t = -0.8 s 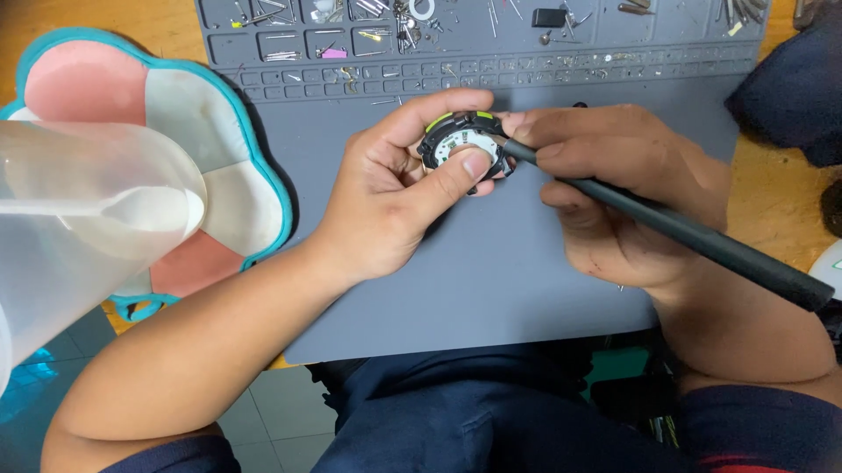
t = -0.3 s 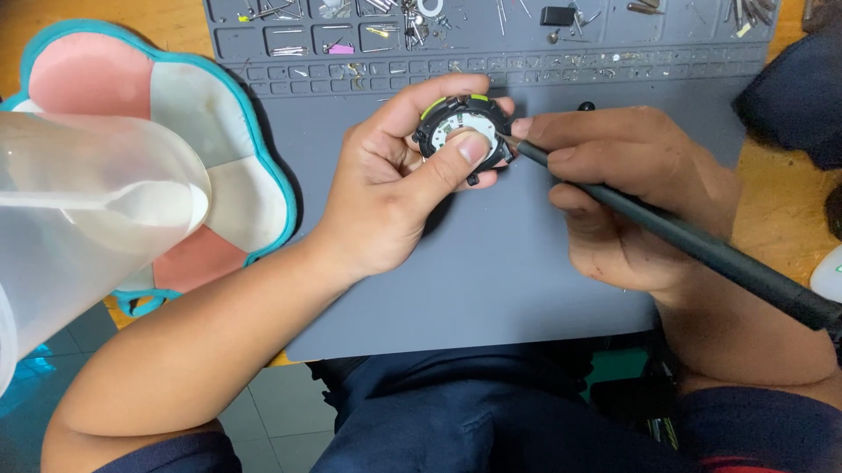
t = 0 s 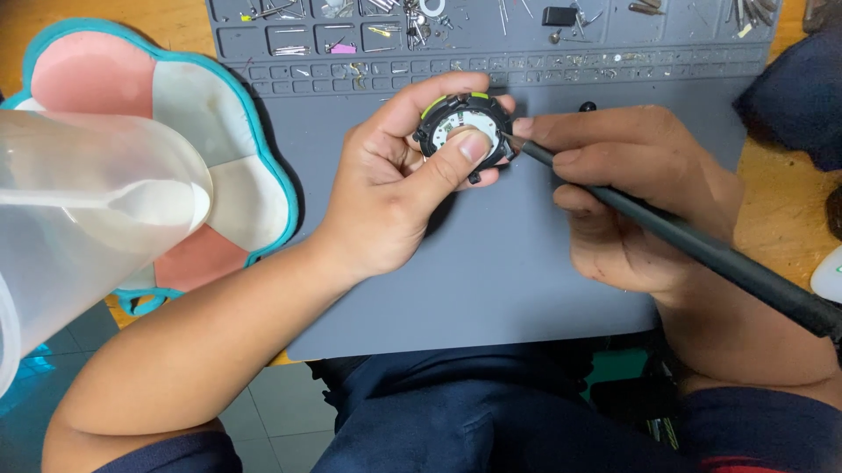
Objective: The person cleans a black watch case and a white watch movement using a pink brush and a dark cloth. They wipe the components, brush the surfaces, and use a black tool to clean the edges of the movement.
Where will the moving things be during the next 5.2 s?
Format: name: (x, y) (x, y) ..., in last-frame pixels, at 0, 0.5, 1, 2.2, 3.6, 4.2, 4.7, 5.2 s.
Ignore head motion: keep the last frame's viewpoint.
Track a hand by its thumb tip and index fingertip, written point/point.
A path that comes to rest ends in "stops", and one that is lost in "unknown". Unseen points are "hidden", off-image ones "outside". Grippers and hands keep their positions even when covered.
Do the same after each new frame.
black and green watch case with white movement: (464, 134) (462, 131) (472, 139) (474, 141) (480, 157) (475, 162) (491, 172) (496, 170)
long black pen-shaped tool: (671, 231) (645, 235) (644, 230) (649, 225) (636, 228) (631, 230) (684, 164) (754, 145)
left hand: (477, 145)/(483, 86) (475, 141)/(481, 81) (486, 152)/(490, 89) (486, 152)/(493, 90) (499, 174)/(511, 109) (495, 176)/(512, 114) (510, 193)/(508, 169) (511, 187)/(520, 160)
right hand: (568, 187)/(563, 167) (545, 192)/(546, 169) (553, 187)/(551, 166) (555, 184)/(549, 162) (535, 200)/(528, 179) (537, 203)/(529, 178) (578, 171)/(624, 188) (827, 159)/(721, 95)

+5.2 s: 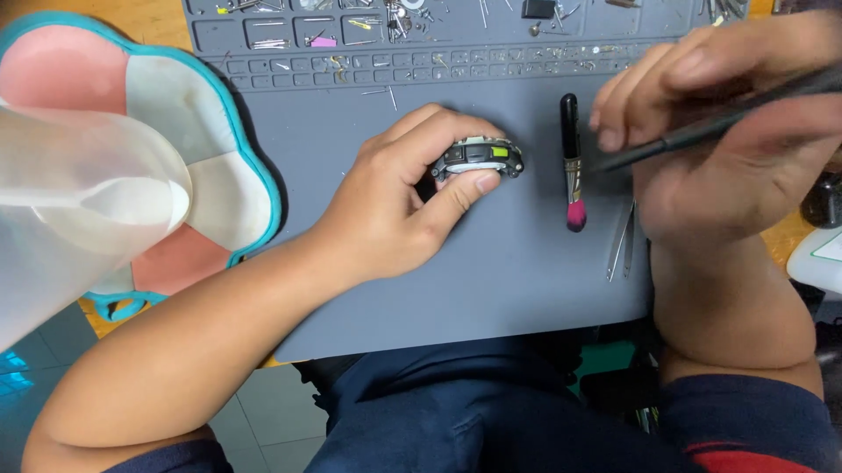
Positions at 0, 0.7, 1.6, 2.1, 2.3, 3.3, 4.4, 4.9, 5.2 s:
long black pen-shaped tool: (724, 121) (699, 145) (699, 140) (687, 149) (694, 141) (693, 151) (729, 134) (713, 161) (710, 161)
left hand: (492, 174)/(501, 148) (489, 164)/(497, 139) (489, 166)/(496, 140) (487, 163)/(494, 138) (493, 168)/(496, 143) (487, 174)/(492, 149) (494, 182)/(493, 150) (487, 176)/(480, 144) (488, 175)/(478, 145)
right hand: (791, 128)/(691, 74) (621, 158)/(598, 132) (657, 158)/(626, 127) (627, 166)/(604, 139) (627, 151)/(600, 131) (631, 161)/(596, 145) (697, 140)/(647, 119) (669, 175)/(624, 147) (664, 169)/(615, 147)

